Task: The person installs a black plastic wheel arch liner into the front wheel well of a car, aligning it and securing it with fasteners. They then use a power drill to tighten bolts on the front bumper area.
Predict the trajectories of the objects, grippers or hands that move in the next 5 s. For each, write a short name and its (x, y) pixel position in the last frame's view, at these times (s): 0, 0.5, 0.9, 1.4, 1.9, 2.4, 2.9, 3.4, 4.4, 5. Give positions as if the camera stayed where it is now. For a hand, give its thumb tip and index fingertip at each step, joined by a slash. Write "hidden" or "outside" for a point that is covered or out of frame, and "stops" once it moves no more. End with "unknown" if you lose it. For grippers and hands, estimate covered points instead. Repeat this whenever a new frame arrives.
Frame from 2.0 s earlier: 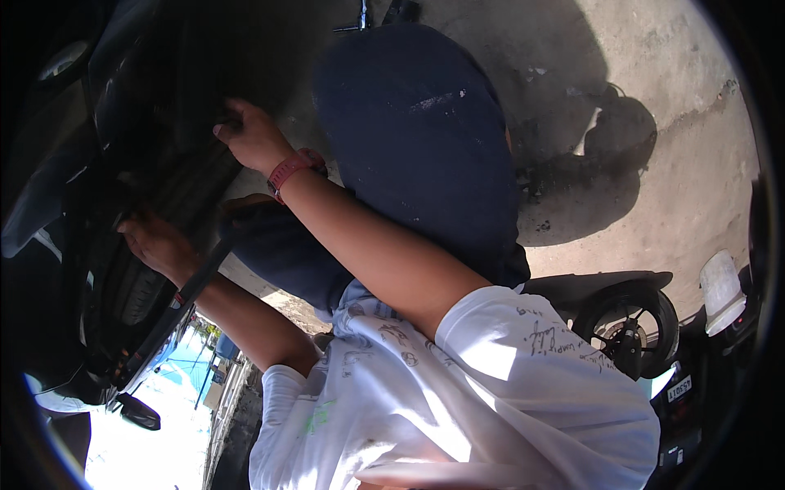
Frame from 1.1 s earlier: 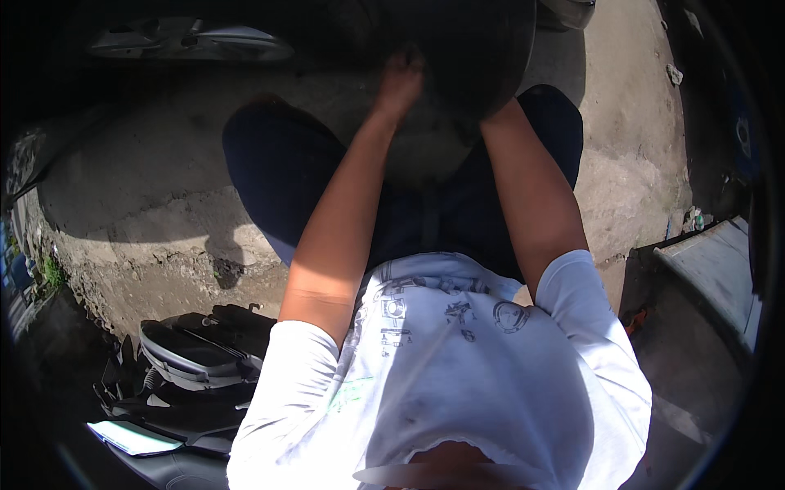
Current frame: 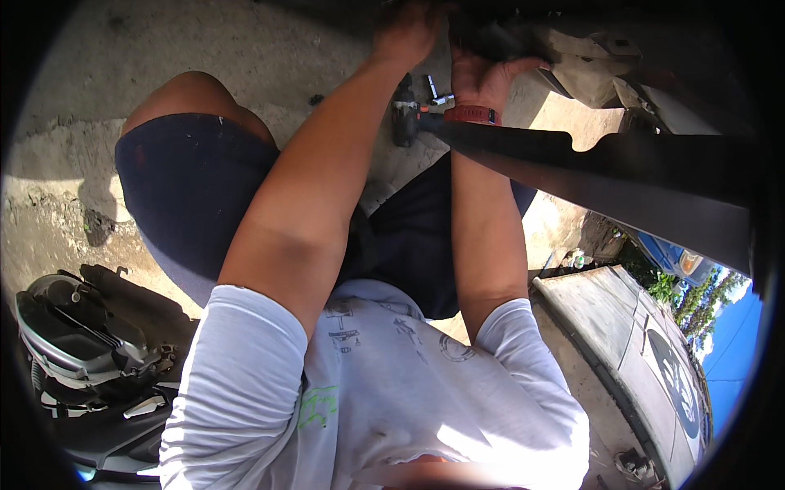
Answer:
black plastic wheel arch liner: (491, 31) (485, 22) (487, 18) (511, 15) (551, 33) (605, 66) (578, 40) (557, 30) (571, 36) (630, 90)
left hand: (434, 15)/(436, 2) (434, 9)/outside (439, 16)/(448, 4) (452, 18)/(441, 5) (443, 22)/outside (449, 38)/(435, 7) (466, 30)/(451, 17) (466, 32)/(462, 18) (460, 19)/(445, 2) (477, 25)/(452, 10)
right hand: (551, 72)/(505, 14) (553, 70)/(509, 18) (549, 67)/(507, 23) (571, 92)/(523, 32) (570, 92)/(535, 41) (571, 95)/(526, 43) (572, 98)/(529, 48) (574, 96)/(534, 41) (572, 96)/(534, 45) (572, 100)/(534, 55)

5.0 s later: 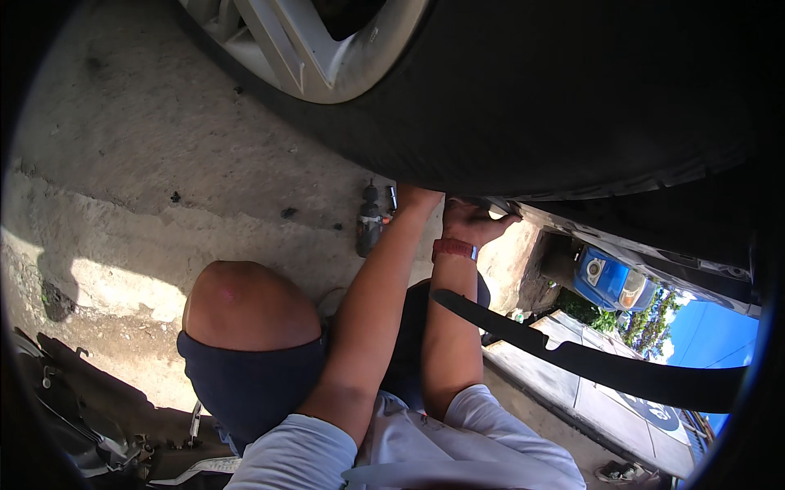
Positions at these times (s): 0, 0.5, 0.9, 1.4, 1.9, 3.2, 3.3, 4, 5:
black plastic wheel arch liner: (577, 211) (586, 215) (556, 181) (545, 162) (551, 170) (552, 190) (551, 192) (586, 212) (549, 178)
left hand: (452, 156)/(427, 132) (450, 151)/(425, 128) (468, 175)/(438, 145) (453, 143)/(434, 123) (441, 148)/(429, 129) (442, 156)/(425, 126) (443, 161)/(423, 129) (434, 165)/(418, 132) (449, 161)/(433, 136)
right hand: (524, 220)/(493, 175) (525, 222)/(507, 175) (528, 225)/(508, 173) (523, 224)/(503, 174) (519, 224)/(502, 174) (523, 229)/(513, 181) (524, 229)/(514, 183) (525, 220)/(510, 180) (526, 205)/(511, 168)

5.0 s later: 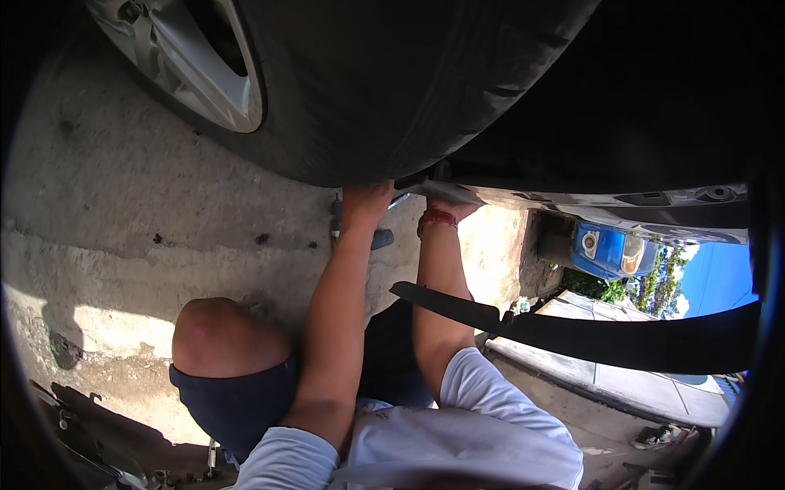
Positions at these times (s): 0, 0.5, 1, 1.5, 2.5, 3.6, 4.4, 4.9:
black plastic wheel arch liner: (509, 157) (466, 136) (460, 114) (450, 101) (381, 106) (330, 149) (351, 103) (347, 98)
left hand: (401, 161)/(383, 140) (390, 151)/(381, 140) (392, 158)/(391, 151) (393, 155)/(393, 149) (354, 154)/(356, 144) (299, 238)/(293, 229) (388, 156)/(346, 153) (351, 163)/(348, 141)
right hand: (494, 189)/(473, 157) (492, 179)/(469, 145) (490, 182)/(471, 152) (471, 166)/(455, 144) (445, 161)/(434, 145) (446, 166)/(444, 151) (426, 151)/(420, 138) (407, 151)/(406, 138)

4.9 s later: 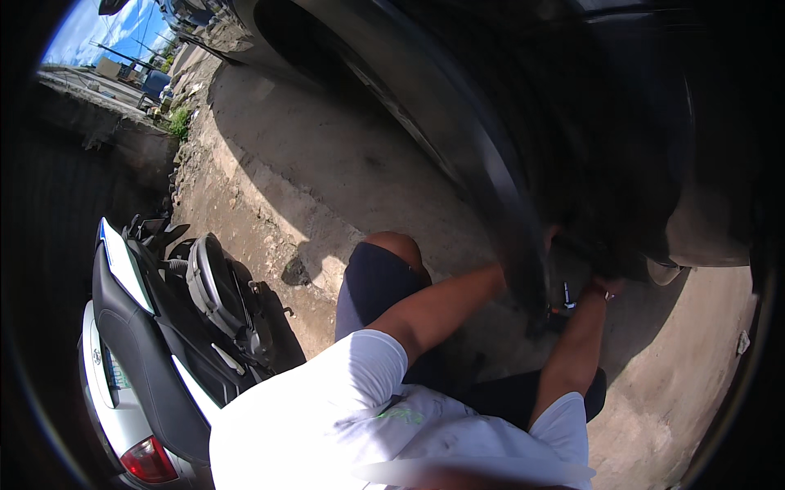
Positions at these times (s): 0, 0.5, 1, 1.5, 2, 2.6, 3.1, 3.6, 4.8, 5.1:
black plastic wheel arch liner: (558, 190) (548, 186) (595, 199) (641, 214) (642, 225) (651, 232) (645, 226) (645, 224) (683, 242) (693, 249)
left hand: (549, 237)/(554, 223) (535, 209)/(545, 218) (568, 227)/(578, 228) (581, 232)/(582, 226) (578, 236)/(583, 228) (574, 234)/(583, 237) (568, 233)/(567, 216) (567, 234)/(569, 216) (569, 245)/(566, 219) (562, 233)/(558, 213)
right hand: (611, 246)/(616, 237) (628, 259)/(626, 235) (646, 267)/(639, 234) (658, 293)/(644, 236) (653, 304)/(646, 242) (654, 298)/(647, 249) (646, 299)/(638, 242) (652, 291)/(639, 235) (666, 283)/(659, 251) (667, 286)/(659, 255)

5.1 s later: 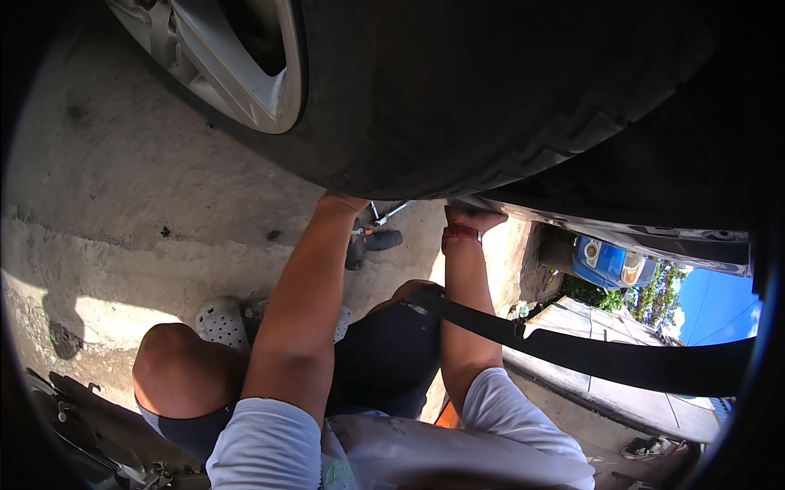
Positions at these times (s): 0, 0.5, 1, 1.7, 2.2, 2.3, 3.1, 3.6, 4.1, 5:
black plastic wheel arch liner: (552, 190) (543, 181) (529, 174) (501, 139) (436, 45) (414, 61) (402, 108) (367, 92) (365, 95) (356, 105)
left hand: (384, 158)/(367, 128) (381, 161)/(366, 130) (383, 162)/(372, 128) (391, 150)/(394, 124) (405, 190)/(392, 172) (397, 178)/(385, 163) (437, 184)/(411, 159) (351, 126)/(351, 126) (354, 129)/(346, 131) (338, 121)/(337, 116)
right hand: (508, 205)/(491, 172) (508, 216)/(493, 171) (510, 213)/(493, 168) (505, 211)/(485, 170) (498, 204)/(478, 171) (491, 202)/(467, 170) (493, 202)/(464, 171) (491, 200)/(465, 168) (498, 205)/(470, 171) (483, 198)/(456, 166)

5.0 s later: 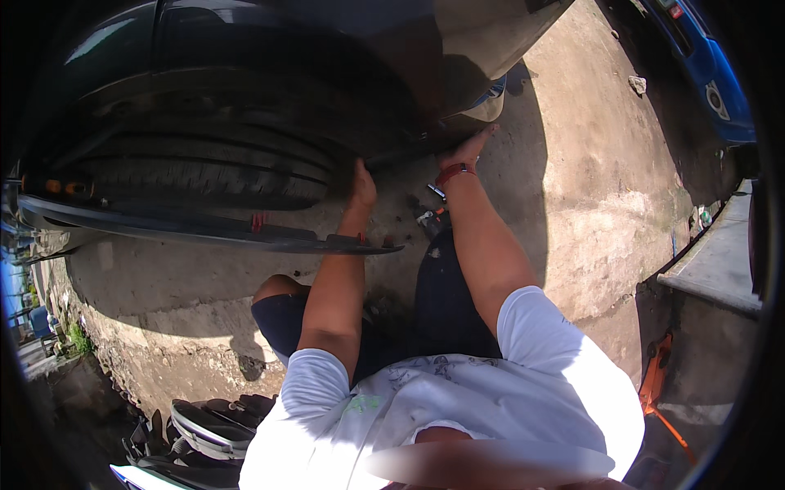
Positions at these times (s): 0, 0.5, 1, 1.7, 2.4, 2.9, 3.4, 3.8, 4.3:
black plastic wheel arch liner: (343, 141) (341, 145) (327, 160) (311, 176) (310, 177) (295, 177) (327, 160) (341, 155) (337, 161)
left hand: (346, 156)/(356, 150) (337, 161)/(345, 153) (344, 164)/(350, 159) (342, 164)/(351, 151) (347, 162)/(354, 149) (339, 158)/(347, 145) (359, 158)/(358, 152) (380, 151)/(369, 172) (366, 161)/(356, 167)
right hand: (497, 124)/(469, 113) (482, 118)/(456, 103) (443, 124)/(435, 120) (433, 107)/(421, 109) (426, 105)/(412, 109) (400, 114)/(387, 118) (482, 152)/(479, 173) (579, 265)/(585, 274) (536, 243)/(542, 233)

